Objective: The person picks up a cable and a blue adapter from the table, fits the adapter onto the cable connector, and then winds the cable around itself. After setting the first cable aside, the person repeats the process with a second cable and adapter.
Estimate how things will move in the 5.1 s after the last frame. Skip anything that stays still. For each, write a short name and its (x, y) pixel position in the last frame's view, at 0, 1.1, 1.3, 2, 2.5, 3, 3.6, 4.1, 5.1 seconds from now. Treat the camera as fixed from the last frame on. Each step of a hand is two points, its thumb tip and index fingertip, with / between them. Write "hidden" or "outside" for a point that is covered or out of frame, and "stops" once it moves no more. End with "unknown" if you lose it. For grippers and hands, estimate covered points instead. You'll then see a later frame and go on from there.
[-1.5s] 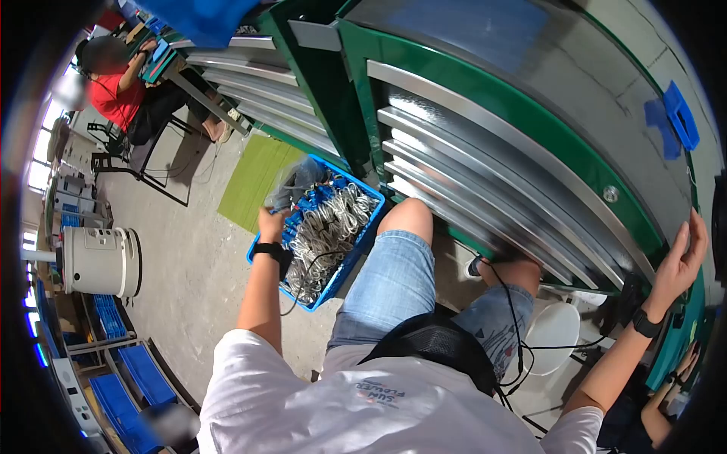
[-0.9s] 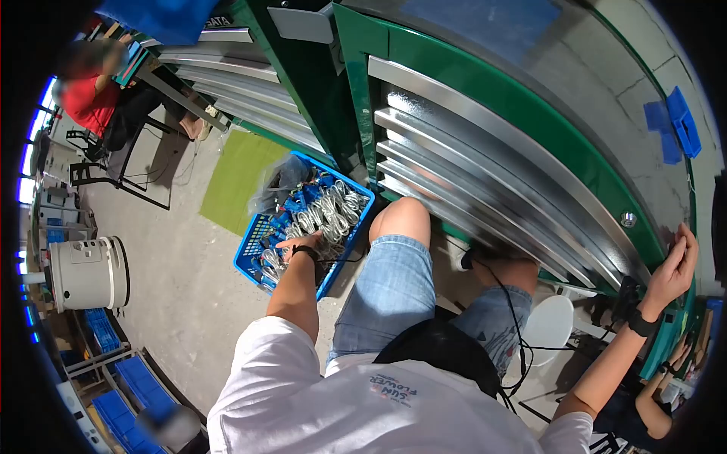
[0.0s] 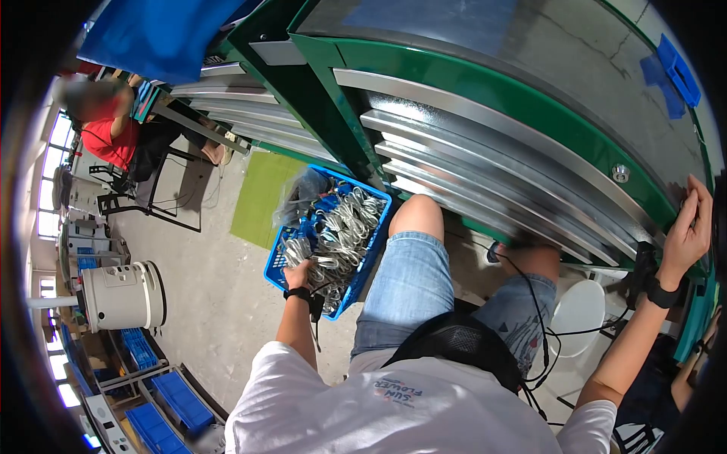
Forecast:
bunch of silver cables with blue connectors: (299, 250) outside outside outside outside outside stops
left hand: (310, 261)/(298, 261) (183, 49)/outside unknown
right hand: (695, 192)/(692, 176) (700, 198)/(700, 188) (700, 201)/(702, 191) (700, 203)/(703, 194) (699, 205)/(703, 199) stops

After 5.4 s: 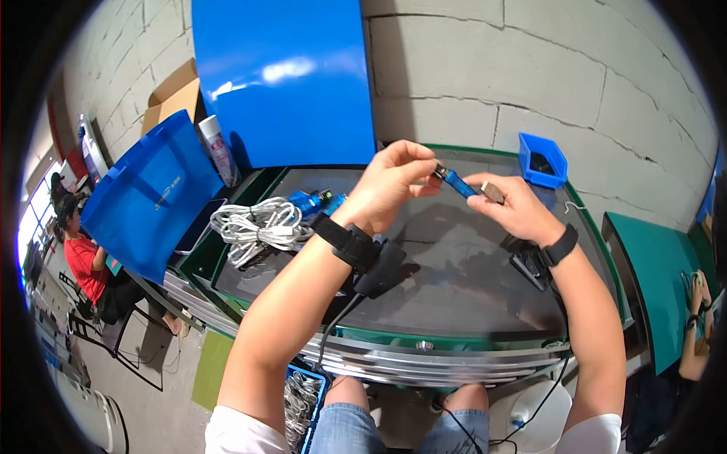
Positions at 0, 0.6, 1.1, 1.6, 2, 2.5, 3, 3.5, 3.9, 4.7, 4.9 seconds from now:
coiled silver cable with blue connector: (480, 193) (482, 191) (489, 184) (487, 203) (488, 209) (482, 213) (484, 203) (490, 178) (489, 181) (481, 191) (482, 192)
small green terminal block adapter: (437, 171) (434, 178) (446, 176) (449, 164) (451, 166) (452, 170) (462, 196) (442, 169) (439, 169) (437, 173) (437, 174)
left hand: (432, 160)/(432, 157) (436, 193)/(440, 166) (440, 188)/(444, 159) (431, 158)/(427, 164) (430, 155)/(426, 171) (433, 160)/(428, 174) (443, 190)/(437, 186) (437, 167)/(436, 155) (437, 172)/(435, 156) (443, 180)/(438, 169) (443, 181)/(438, 171)
right hand: (469, 205)/(470, 189) (473, 206)/(472, 182) (481, 197)/(474, 170) (481, 193)/(460, 199) (488, 193)/(465, 209) (481, 199)/(459, 209) (471, 211)/(455, 192) (476, 193)/(471, 162) (477, 194)/(472, 161) (470, 205)/(462, 169) (471, 207)/(461, 169)

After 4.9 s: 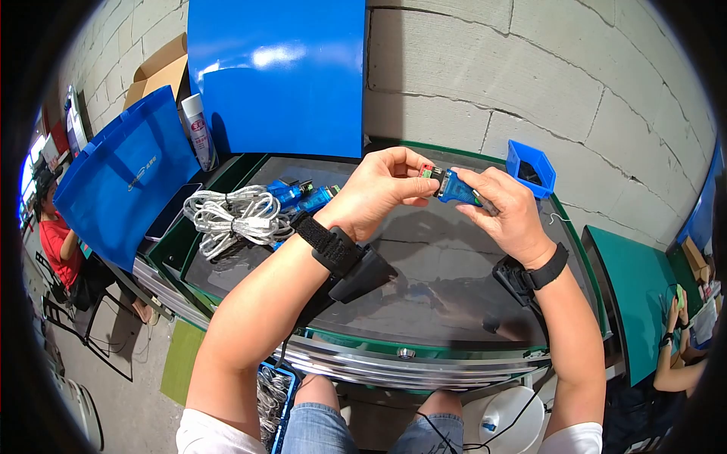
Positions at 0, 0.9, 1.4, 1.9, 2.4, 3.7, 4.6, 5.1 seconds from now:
coiled silver cable with blue connector: (477, 197) (477, 191) (512, 171) (488, 192) stops
small green terminal block adapter: (433, 175) (434, 169) (396, 139) (438, 177) (442, 182) (441, 173) stops
left hand: (439, 183)/(433, 171) (436, 175)/(430, 163) (396, 141)/(395, 130) (431, 163)/(445, 155) (436, 169)/(450, 159) (436, 170)/(442, 153) (438, 173)/(431, 154) (441, 176)/(434, 156)
right hand: (463, 212)/(458, 172) (470, 200)/(462, 164) (498, 178)/(499, 144) (467, 204)/(467, 163) (464, 208)/(463, 168) (466, 206)/(464, 168) stops

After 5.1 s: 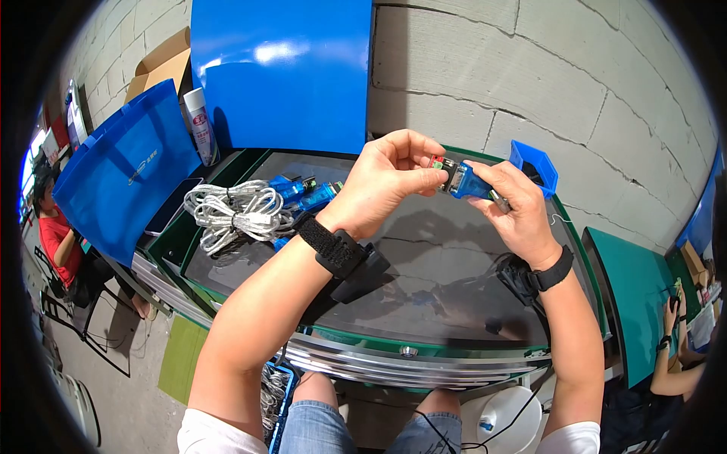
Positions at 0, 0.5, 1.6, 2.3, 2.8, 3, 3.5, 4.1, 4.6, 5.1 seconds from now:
coiled silver cable with blue connector: (488, 193) (484, 192) (481, 202) (469, 218) (466, 218) (460, 219) (458, 219) (420, 212) stops
small green terminal block adapter: (444, 170) (443, 170) (402, 138) (374, 136) (375, 133) (375, 130) (374, 125) (401, 89) (407, 86) (417, 84)
left hand: (448, 174)/(441, 154) (448, 180)/(441, 161) (442, 150)/(445, 142) (465, 194)/(455, 178) (461, 196)/(453, 176) (457, 191)/(458, 177) (463, 204)/(460, 192) (460, 201)/(455, 201) (461, 204)/(453, 203) (461, 197)/(457, 203)
right hand: (473, 202)/(468, 161) (473, 204)/(466, 164) (488, 172)/(481, 181) (476, 183)/(473, 180) (478, 185)/(474, 180) (478, 186)/(472, 176) (473, 184)/(466, 178) (484, 177)/(476, 169) (484, 184)/(477, 174) (498, 180)/(484, 177)

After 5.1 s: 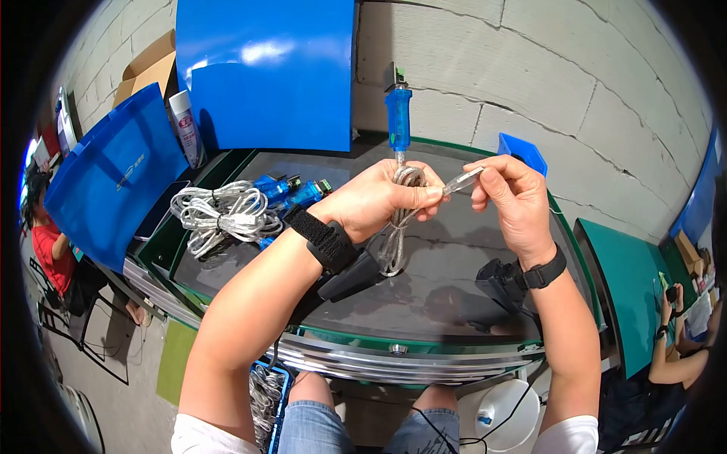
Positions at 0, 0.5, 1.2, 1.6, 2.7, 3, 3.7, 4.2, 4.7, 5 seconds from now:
coiled silver cable with blue connector: (401, 208) (401, 203) (401, 185) (408, 178) (411, 177) (405, 174) (396, 173) stops
small green terminal block adapter: (396, 77) (378, 78) (302, 121) (311, 160) hidden hidden hidden hidden (323, 162) (325, 157)
left hand: (445, 190)/(441, 197) (439, 184)/(437, 188) (418, 159)/(407, 143) (437, 196)/(421, 164) (423, 207)/(421, 163) (433, 186)/(417, 160) (427, 169)/(408, 153) (423, 162)/(410, 151) (427, 170)/(410, 153) (425, 171)/(412, 154)
right hand: (483, 172)/(468, 170) (458, 201)/(456, 173) (426, 247)/(422, 197) (436, 214)/(427, 196) (442, 205)/(427, 188) (439, 215)/(428, 189) (437, 213)/(440, 197) (444, 207)/(443, 194) (439, 215)/(441, 200) (438, 219)/(441, 204)

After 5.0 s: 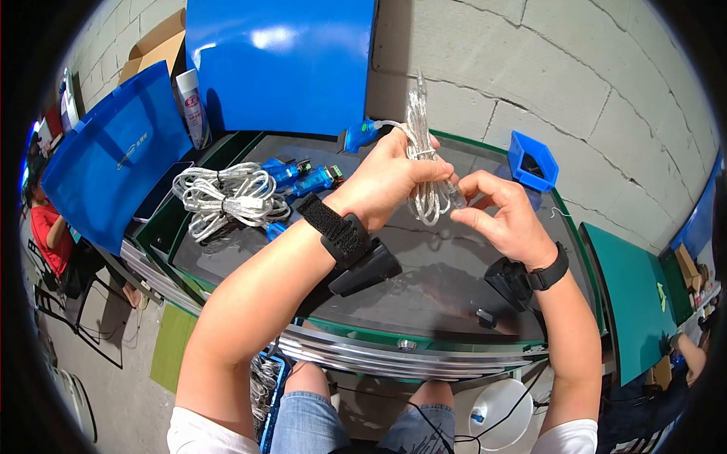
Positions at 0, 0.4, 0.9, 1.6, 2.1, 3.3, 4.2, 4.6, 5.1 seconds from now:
coiled silver cable with blue connector: (423, 159) (462, 211) (482, 183) (612, 373) (506, 409) (481, 419) stops
small green terminal block adapter: (342, 141) (427, 133) (538, 90) (555, 368) (541, 409) hidden hidden hidden hidden
coiled silver cable with blue connector: hidden hidden hidden hidden hidden (250, 224) (440, 177) (547, 232) (502, 161)
left hand: (447, 162)/(433, 144) (474, 241)/(489, 212) (473, 212)/(465, 190) (435, 166)/(441, 161) (428, 162)/(435, 163) (228, 231)/(245, 199) (466, 135)/(428, 141) (511, 143)/(503, 183) (436, 155)/(430, 146)
right hand: (456, 212)/(460, 197) (486, 178)/(449, 181) (490, 176)/(481, 156) (631, 374)/(635, 362) (521, 403)/(520, 404) (453, 407)/(444, 396) (540, 379)/(534, 330) (538, 210)/(530, 177) (503, 170)/(496, 149)

